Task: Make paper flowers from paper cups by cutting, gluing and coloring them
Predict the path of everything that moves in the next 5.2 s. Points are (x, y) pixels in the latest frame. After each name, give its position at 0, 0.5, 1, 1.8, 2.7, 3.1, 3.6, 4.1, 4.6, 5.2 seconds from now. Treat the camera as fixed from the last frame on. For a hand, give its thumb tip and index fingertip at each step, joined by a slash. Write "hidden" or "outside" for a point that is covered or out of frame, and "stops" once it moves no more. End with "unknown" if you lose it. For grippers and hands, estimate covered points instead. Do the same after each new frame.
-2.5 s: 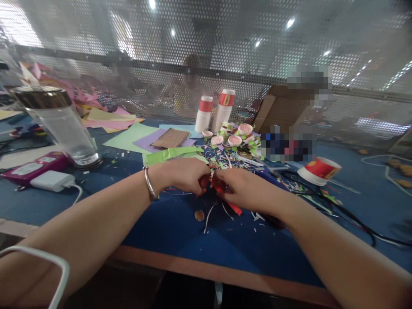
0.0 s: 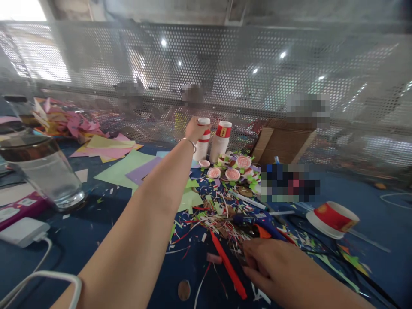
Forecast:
red and white paper cup: (204, 130) (207, 146) (214, 190) (187, 196) (183, 194) (182, 193) (185, 196) (188, 197) (189, 204) (189, 203)
blue glue gun with orange trigger: (264, 227) (264, 227) (264, 227) (265, 227) (275, 215) (280, 210) (282, 216) (283, 211) (275, 211) (275, 209)
right hand: (252, 265)/(252, 272) (250, 266)/(255, 274) (284, 223)/(289, 234) (269, 232)/(278, 238) (274, 213)/(284, 223) (284, 210)/(289, 217) (285, 214)/(292, 225) (281, 208)/(281, 214) (272, 205)/(274, 211) (271, 206)/(273, 207)

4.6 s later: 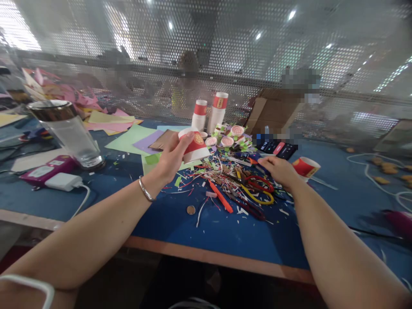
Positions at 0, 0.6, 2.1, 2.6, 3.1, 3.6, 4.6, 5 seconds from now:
red and white paper cup: (194, 145) (193, 145) (194, 145) (206, 150) (223, 162) (215, 145) (210, 141) (211, 142)
scissors with yellow and red handles: (254, 188) (254, 188) (254, 182) (247, 167) (248, 167) (267, 155) (236, 177) (237, 177)
left hand: (192, 131)/(193, 137) (193, 132)/(193, 136) (195, 142)/(196, 142) (215, 159)/(202, 136) (217, 161)/(220, 152) (208, 151)/(205, 150) (206, 149)/(196, 141) (209, 154)/(196, 142)
right hand: (257, 161)/(258, 166) (256, 163)/(258, 164) (251, 186)/(247, 178) (239, 170)/(238, 161) (236, 167)/(239, 158) (255, 152)/(260, 150) (228, 174)/(221, 177) (226, 174)/(222, 179)

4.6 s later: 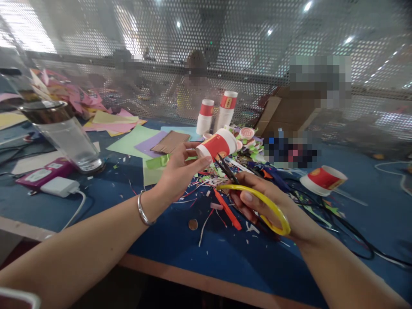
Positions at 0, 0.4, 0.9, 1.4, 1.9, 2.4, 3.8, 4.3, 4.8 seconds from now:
red and white paper cup: (217, 147) (218, 149) (215, 144) (230, 152) (228, 153) (233, 163) (238, 159) (234, 162) (242, 159)
scissors with yellow and red handles: (248, 193) (249, 194) (245, 194) (248, 190) (247, 189) (246, 193) (248, 184) (245, 185) (251, 191)
left hand: (212, 157)/(201, 146) (215, 163)/(201, 147) (213, 163)/(196, 146) (224, 174)/(209, 155) (224, 168)/(210, 157) (225, 173)/(216, 166) unknown
right hand: (238, 191)/(229, 191) (236, 191)/(230, 194) (232, 189)/(227, 192) (231, 184)/(232, 192) (232, 184)/(232, 191) (226, 189)/(230, 197) (233, 178)/(231, 187) (228, 184)/(233, 191) (230, 184)/(235, 193)

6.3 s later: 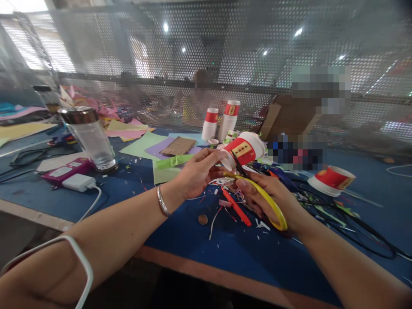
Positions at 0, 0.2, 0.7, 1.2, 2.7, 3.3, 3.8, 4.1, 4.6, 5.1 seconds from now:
left hand: (226, 152)/(222, 156) (227, 151)/(224, 155) (227, 152)/(222, 155) (228, 155)/(220, 150) (231, 163)/(224, 157) (231, 168)/(233, 159) (230, 153)/(224, 156) (233, 159)/(221, 155) (236, 166)/(226, 160) (234, 169)/(228, 159)
right hand: (233, 184)/(237, 193) (233, 183)/(239, 195) (233, 182)/(241, 197) (229, 183)/(235, 196) (233, 180)/(241, 202) (233, 181)/(239, 201) (231, 181)/(242, 202) (232, 183)/(243, 204) (232, 181)/(248, 208) (233, 181)/(240, 206)

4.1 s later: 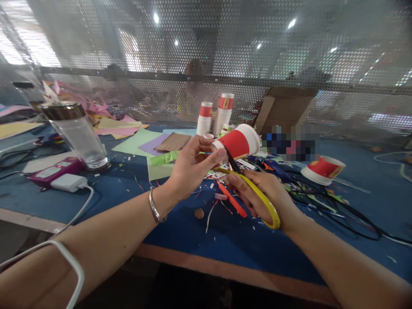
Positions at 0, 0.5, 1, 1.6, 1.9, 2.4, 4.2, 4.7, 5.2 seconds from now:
left hand: (226, 151)/(214, 148) (230, 158)/(220, 153) (228, 161)/(222, 152) (226, 151)/(216, 150) (231, 160)/(221, 150) (228, 159)/(220, 153) (229, 161)/(221, 148) (229, 154)/(216, 137) (232, 163)/(222, 147)

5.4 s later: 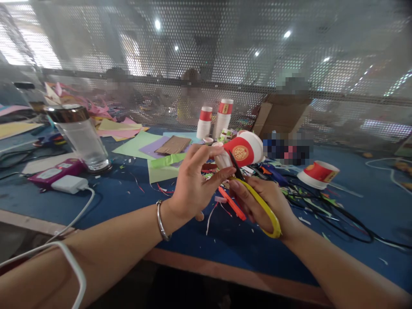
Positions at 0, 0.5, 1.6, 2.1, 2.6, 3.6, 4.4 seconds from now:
left hand: (233, 170)/(225, 155) (234, 162)/(219, 148) (230, 164)/(219, 151) stops

